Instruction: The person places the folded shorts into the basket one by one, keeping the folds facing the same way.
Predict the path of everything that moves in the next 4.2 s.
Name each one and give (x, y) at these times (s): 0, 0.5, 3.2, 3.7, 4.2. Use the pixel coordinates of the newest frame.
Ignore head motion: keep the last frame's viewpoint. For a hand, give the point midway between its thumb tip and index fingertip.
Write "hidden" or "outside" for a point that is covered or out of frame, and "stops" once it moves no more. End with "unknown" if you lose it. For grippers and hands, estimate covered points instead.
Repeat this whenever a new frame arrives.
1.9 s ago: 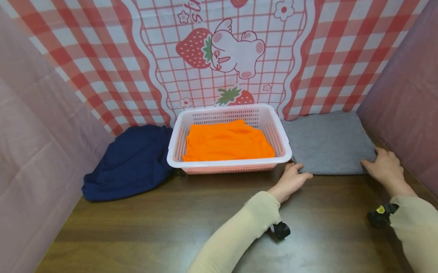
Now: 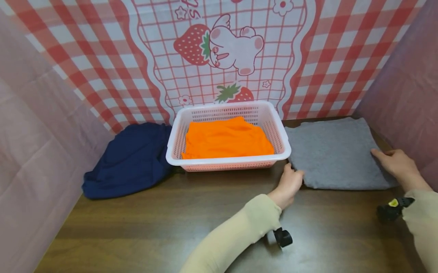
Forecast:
gray folded shorts: (335, 154) (336, 156) (347, 175) (348, 174) (349, 171)
left hand: (301, 167) (307, 167) (317, 169) (321, 170) (322, 159)

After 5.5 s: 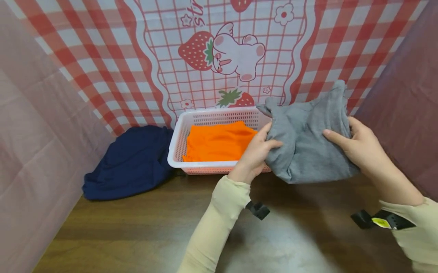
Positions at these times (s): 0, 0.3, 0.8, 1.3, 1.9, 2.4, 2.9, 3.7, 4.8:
gray folded shorts: (310, 139) (292, 136) (269, 128) (244, 124) (231, 128) (232, 134) stops
left hand: (286, 129) (272, 128) (248, 121) (223, 118) (210, 123) (209, 135) (212, 134) (197, 134) (222, 150)
right hand: (331, 127) (315, 122) (292, 113) (270, 111) (258, 117) (262, 128) (263, 127) (265, 127) (256, 139)

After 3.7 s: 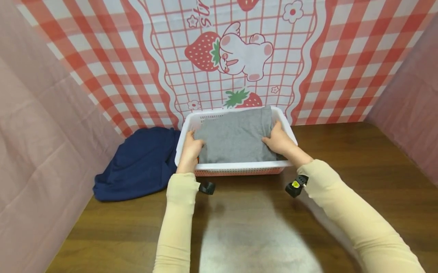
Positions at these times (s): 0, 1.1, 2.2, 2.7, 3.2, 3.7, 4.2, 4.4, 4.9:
left hand: (204, 135) (229, 151) (217, 157) (200, 147) (170, 141) (140, 147) (122, 164) (115, 170) (117, 179)
right hand: (273, 128) (264, 140) (269, 156) (265, 148) (255, 149) (232, 160) (196, 184) (189, 188) (182, 184)

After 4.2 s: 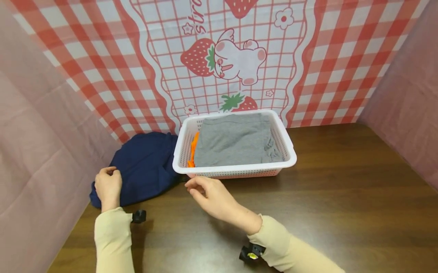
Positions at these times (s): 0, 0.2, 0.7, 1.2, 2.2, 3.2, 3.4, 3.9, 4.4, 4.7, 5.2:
navy folded shorts: (140, 168) (140, 168) (140, 168) (139, 168) (142, 182) (144, 183) (144, 185) (142, 186) (143, 194) stops
left hand: (119, 169) (112, 175) (114, 184) (119, 188) (112, 198) (117, 192) (117, 192) (120, 184) (127, 186) stops
right hand: (193, 187) (187, 191) (180, 188) (176, 186) (184, 206) (186, 199) (187, 201) (186, 186) (179, 195) (182, 194) (180, 189)

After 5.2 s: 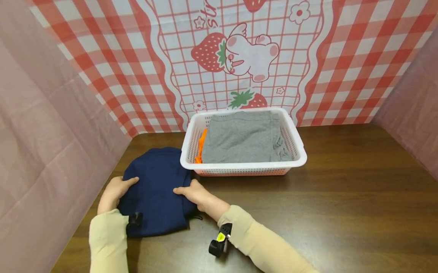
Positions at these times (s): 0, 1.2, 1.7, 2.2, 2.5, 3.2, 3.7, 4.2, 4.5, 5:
navy folded shorts: (155, 192) (150, 193) (144, 192) (145, 188) (144, 181) (168, 165) (182, 154) (200, 130) (209, 117) (228, 114)
left hand: (139, 179) (134, 164) (124, 160) (120, 157) (117, 150) (147, 133) (162, 122) (173, 102) (182, 90) (200, 90)
right hand: (188, 186) (178, 182) (172, 179) (173, 175) (175, 167) (195, 150) (210, 143) (234, 114) (248, 102) (268, 94)

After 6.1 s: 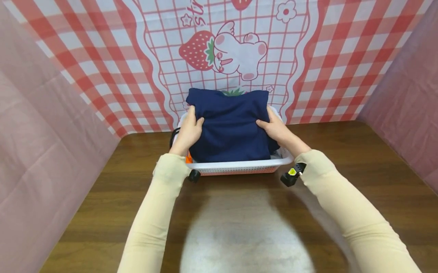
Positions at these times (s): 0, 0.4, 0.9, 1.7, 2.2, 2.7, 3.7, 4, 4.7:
left hand: (204, 112) (204, 122) (205, 132) (200, 139) (187, 124) (201, 114) (207, 116) (206, 116) (206, 125)
right hand: (262, 112) (260, 119) (266, 124) (266, 132) (267, 133) (267, 132) (254, 118) (266, 113) (264, 125)

